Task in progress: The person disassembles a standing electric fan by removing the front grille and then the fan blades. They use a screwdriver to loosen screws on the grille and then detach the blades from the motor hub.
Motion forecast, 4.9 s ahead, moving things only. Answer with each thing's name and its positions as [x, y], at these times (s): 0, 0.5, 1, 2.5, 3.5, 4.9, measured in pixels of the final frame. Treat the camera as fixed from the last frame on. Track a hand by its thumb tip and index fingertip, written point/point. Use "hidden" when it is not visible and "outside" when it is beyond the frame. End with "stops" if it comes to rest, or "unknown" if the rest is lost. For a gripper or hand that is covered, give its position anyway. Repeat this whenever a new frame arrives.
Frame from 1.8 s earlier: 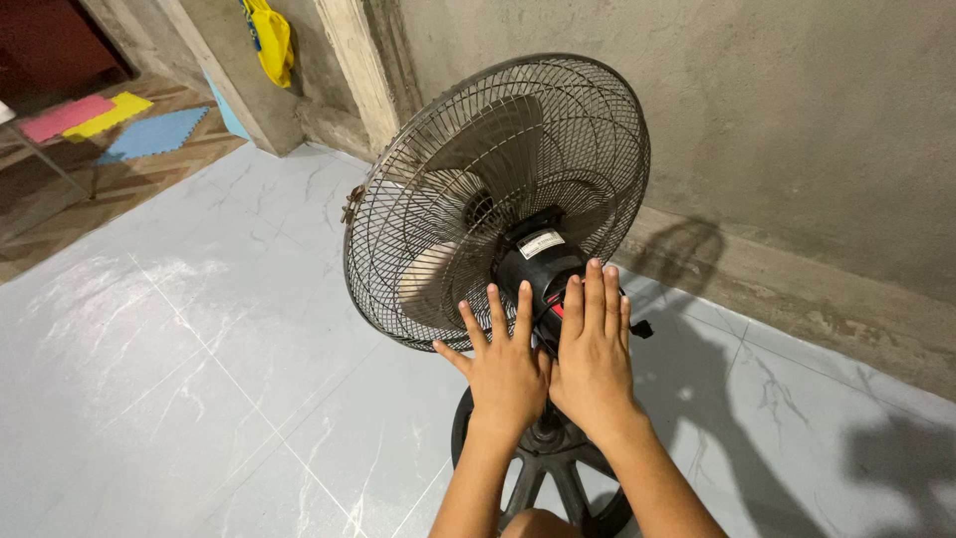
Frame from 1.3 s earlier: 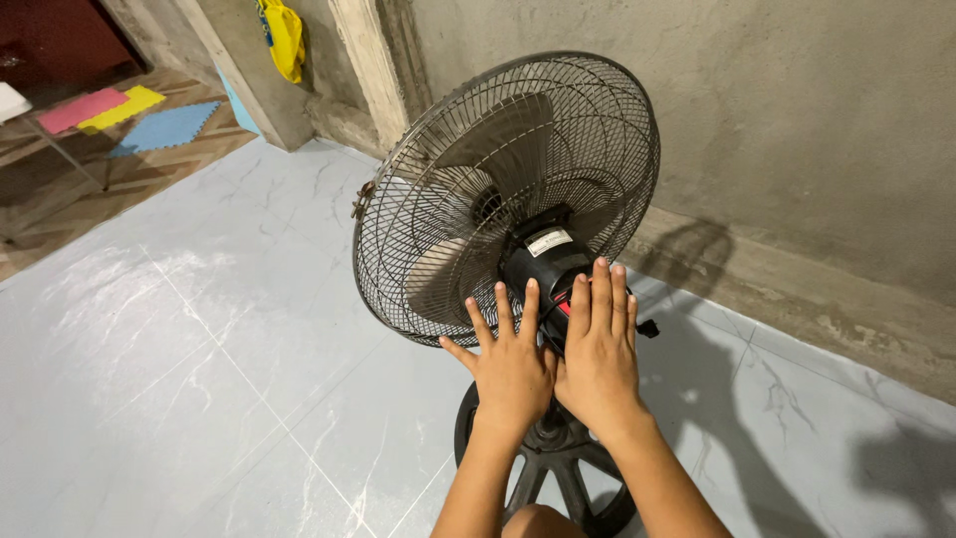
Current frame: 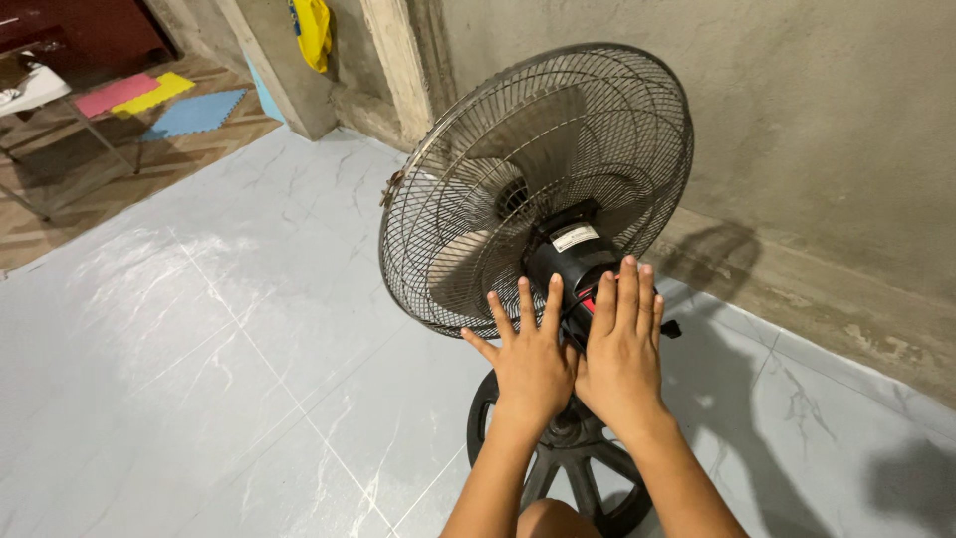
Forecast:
black standing electric fan: [547, 239] [547, 239] [547, 239] [547, 239] [574, 238] [567, 259]
left hand: [572, 348]/[555, 278] [545, 356]/[557, 291] [557, 355]/[548, 284] [465, 516]/[442, 486] [419, 246]/[418, 228] [478, 416]/[500, 422]
right hand: [573, 346]/[612, 273] [582, 380]/[608, 292] [592, 413]/[603, 355] outside [598, 302]/[675, 257] [595, 346]/[632, 329]

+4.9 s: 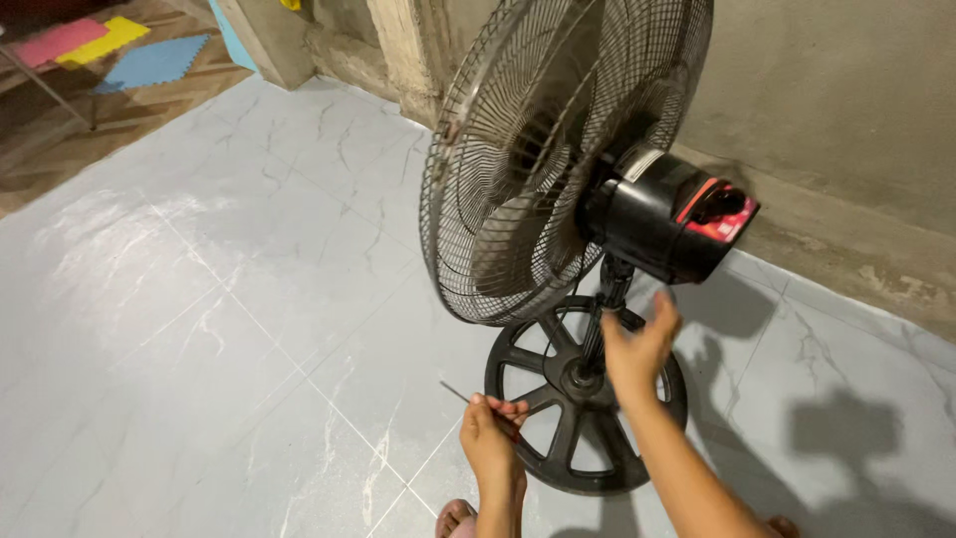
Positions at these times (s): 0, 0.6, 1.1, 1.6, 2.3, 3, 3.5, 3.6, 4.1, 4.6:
black standing electric fan: [575, 217] [591, 198] [686, 220] [636, 228] [642, 233] [641, 195] [646, 211] [641, 210] [626, 198] [622, 196]
small red-handled screwdriver: [487, 407] [429, 413] [436, 389] [513, 363] [771, 274] [733, 292] [889, 179] [891, 118] [784, 59] [745, 92]
left hand: [475, 397]/[501, 403] [410, 405]/[435, 405] [440, 390]/[463, 396] [567, 371]/[567, 366] [720, 301]/[677, 232] [703, 282]/[668, 228] [737, 287]/[679, 251] [739, 290]/[689, 257] [727, 290]/[680, 263] [728, 293]/[680, 263]
right hand: [608, 317]/[650, 296] [655, 234]/[648, 247] [683, 229]/[678, 238] [763, 247]/[752, 242] [792, 304]/[768, 275] [746, 313]/[726, 290] [912, 209]/[885, 174] [947, 101]/[943, 44] outside [762, 31]/[749, 14]

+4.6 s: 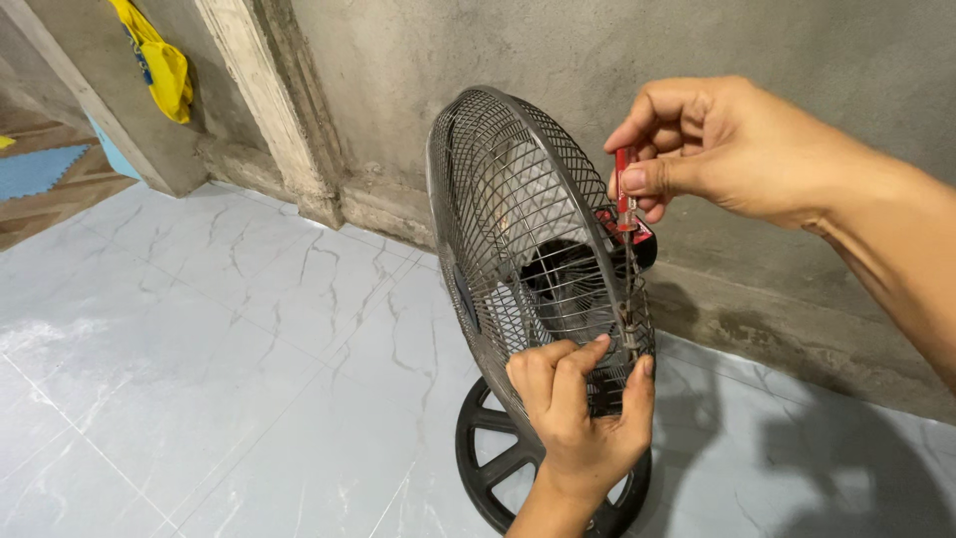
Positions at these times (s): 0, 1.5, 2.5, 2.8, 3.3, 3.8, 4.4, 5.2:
right hand: [627, 174]/[615, 161] [566, 182]/[614, 180] [609, 191]/[626, 170] [580, 183]/[643, 185] [587, 159]/[604, 197] [603, 184]/[637, 191] [598, 174]/[619, 183] [596, 185]/[595, 178]

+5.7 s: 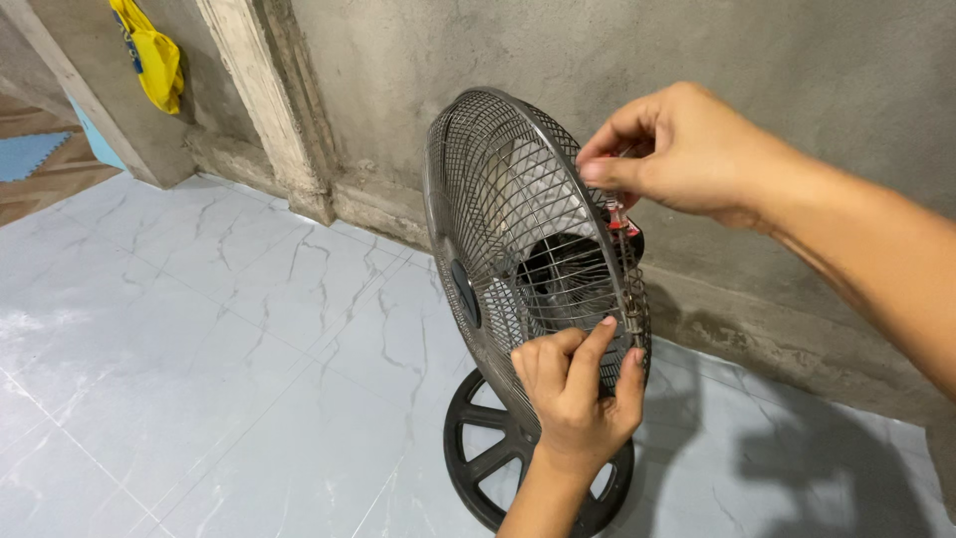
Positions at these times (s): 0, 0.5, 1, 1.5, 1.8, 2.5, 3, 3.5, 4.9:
left hand: [639, 349]/[610, 321] [642, 350]/[612, 321] [644, 350]/[609, 314] [639, 349]/[621, 282] stops
right hand: [588, 177]/[580, 169] [610, 162]/[589, 157] [603, 171]/[584, 162] [599, 171]/[580, 150] [582, 191]/[575, 163] [604, 170]/[588, 145] [597, 167]/[592, 146] [593, 164]/[581, 150] [557, 435]/[561, 396]

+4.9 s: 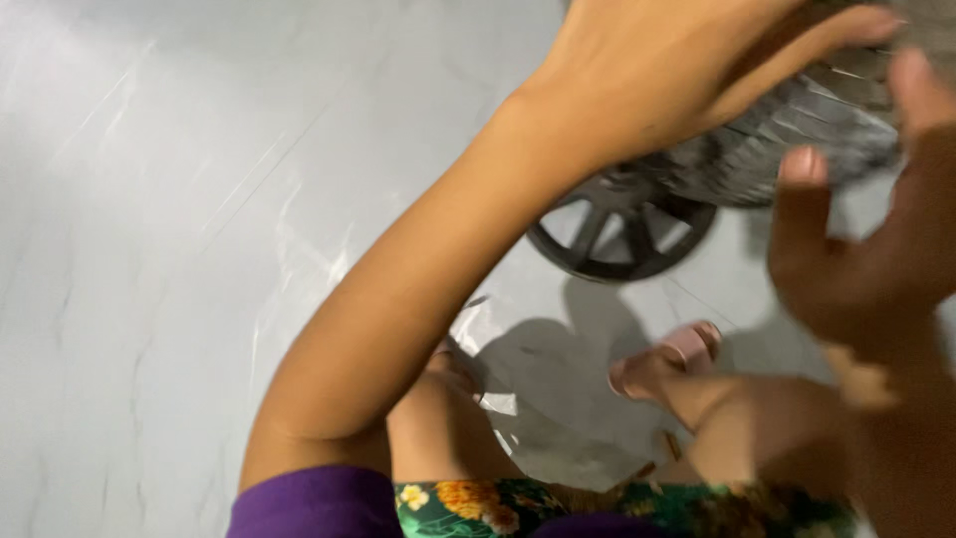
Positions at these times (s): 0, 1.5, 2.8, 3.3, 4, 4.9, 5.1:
right hand: [800, 170]/[861, 104] outside unknown

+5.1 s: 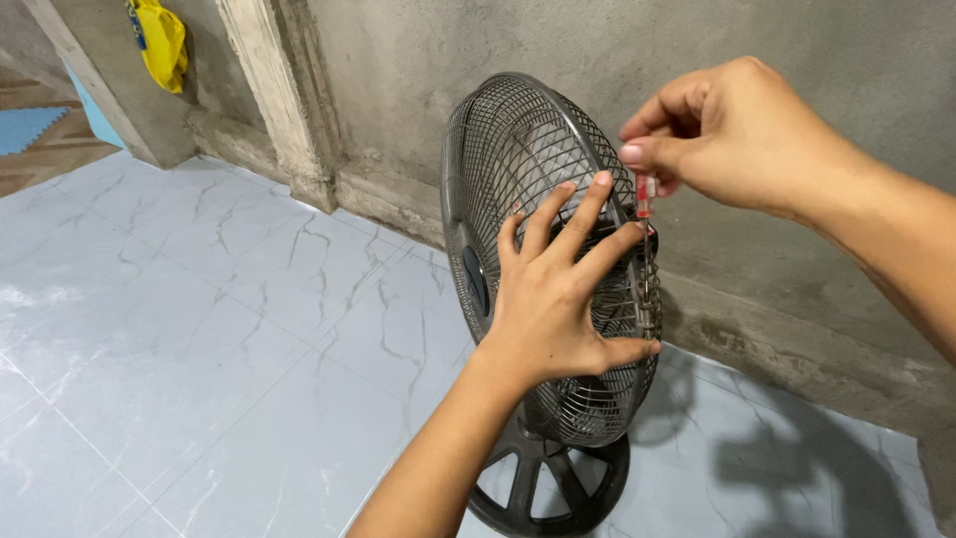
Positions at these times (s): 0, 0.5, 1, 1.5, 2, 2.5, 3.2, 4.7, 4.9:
right hand: [621, 149]/[626, 139] [619, 150]/[619, 145] [614, 156]/[637, 156] [630, 154]/[611, 142] [616, 156]/[622, 145] [615, 173]/[614, 160] [612, 162]/[630, 142] [624, 177]/[625, 144] [628, 169]/[613, 133]

